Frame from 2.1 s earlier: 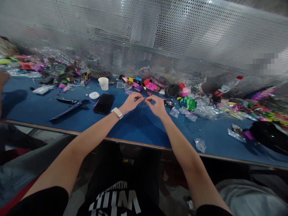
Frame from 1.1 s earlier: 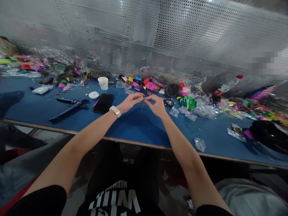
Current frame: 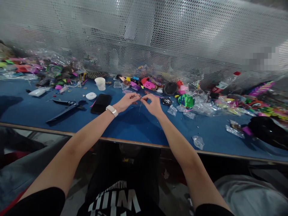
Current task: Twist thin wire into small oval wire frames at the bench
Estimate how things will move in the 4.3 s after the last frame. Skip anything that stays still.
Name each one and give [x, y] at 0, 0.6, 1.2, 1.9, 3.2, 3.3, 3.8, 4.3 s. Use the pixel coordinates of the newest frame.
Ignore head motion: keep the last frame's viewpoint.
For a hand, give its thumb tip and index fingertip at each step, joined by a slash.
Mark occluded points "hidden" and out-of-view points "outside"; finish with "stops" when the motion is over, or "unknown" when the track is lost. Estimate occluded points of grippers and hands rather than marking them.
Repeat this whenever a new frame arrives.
left hand: [141, 97]/[138, 100] [139, 99]/[140, 100] [138, 99]/[141, 100] [138, 98]/[140, 99] [139, 99]/[140, 101] [139, 98]/[141, 100] [138, 102]/[140, 104] [138, 103]/[139, 104]

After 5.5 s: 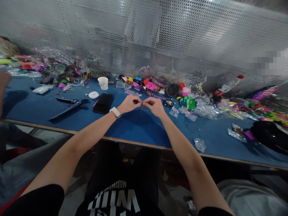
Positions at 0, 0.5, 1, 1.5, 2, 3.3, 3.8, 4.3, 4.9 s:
small oval wire frame: [144, 106] [143, 106] [142, 106] [140, 105] [141, 99] [142, 99] [140, 97] [136, 95] [137, 96]
left hand: [140, 104]/[141, 106] [140, 103]/[141, 105] [139, 101]/[139, 103] [140, 99]/[139, 101] [142, 100]/[141, 98] [144, 98]/[139, 100] [139, 95]/[136, 98] [134, 93]/[133, 96] [135, 95]/[134, 98]
right hand: [141, 104]/[143, 104] [141, 103]/[142, 104] [141, 102]/[142, 103] [142, 102]/[143, 103] [143, 99]/[145, 100] [143, 100]/[145, 100] [143, 100]/[146, 101] [143, 108]/[141, 108] [148, 104]/[147, 105]

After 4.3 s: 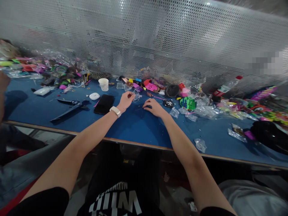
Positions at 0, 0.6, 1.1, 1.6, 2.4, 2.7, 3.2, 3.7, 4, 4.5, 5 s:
small oval wire frame: [137, 96] [138, 97] [137, 98] [137, 97] [140, 100] [139, 100] [139, 100] [140, 100] [142, 98] [148, 96] [147, 96]
left hand: [134, 94]/[134, 97] [136, 96]/[134, 99] [135, 96]/[135, 99] [136, 96]/[135, 98] [139, 98]/[137, 100] [138, 98]/[137, 101] [138, 99]/[137, 101] [139, 98]/[137, 100] [140, 98]/[138, 100] [135, 105]/[135, 106] [136, 106]/[135, 106]
right hand: [143, 109]/[142, 109] [148, 105]/[147, 106] [149, 105]/[148, 106] [149, 106]/[147, 106] [149, 106]/[148, 108] [147, 106]/[147, 107] [143, 106]/[146, 109] [143, 106]/[145, 110] [143, 103]/[143, 101] [148, 95]/[150, 98] [148, 95]/[150, 97]

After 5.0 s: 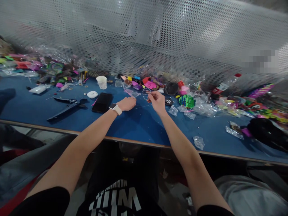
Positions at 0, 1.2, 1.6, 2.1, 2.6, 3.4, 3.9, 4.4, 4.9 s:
thin straight wire strand: [140, 107] [140, 107] [140, 107] [140, 107] [142, 104] [142, 102] [142, 91] [146, 92] [146, 98]
left hand: [135, 104]/[134, 104] [135, 103]/[135, 103] [135, 104]/[135, 104] [135, 104]/[136, 104] [138, 104]/[137, 103] [137, 102]/[136, 102] [137, 94]/[139, 93] [143, 98]/[145, 95] [145, 103]/[145, 98]
right hand: [147, 93]/[149, 95] [148, 92]/[150, 94] [149, 92]/[150, 94] [148, 92]/[150, 94] [148, 92]/[150, 94] [148, 92]/[150, 94] [152, 91]/[154, 92] [148, 92]/[152, 94] [145, 95]/[151, 96]

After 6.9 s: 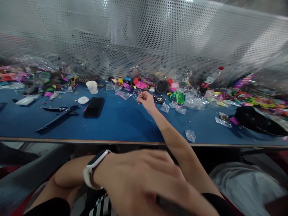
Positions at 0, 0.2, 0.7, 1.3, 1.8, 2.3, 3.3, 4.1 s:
small oval wire frame: [137, 94] [136, 94] [135, 95] [134, 95] [134, 95] [131, 93] stops
left hand: outside [144, 105]/[151, 101] [135, 100]/[134, 98] [135, 100]/[133, 99] [134, 98]/[132, 98] [132, 95]/[128, 95] stops
right hand: [134, 97]/[141, 97] [135, 97]/[140, 97] [134, 100]/[137, 97] [134, 98]/[138, 95] [134, 98]/[138, 95] [134, 100]/[135, 97] [132, 100]/[134, 100] [131, 100]/[136, 100]

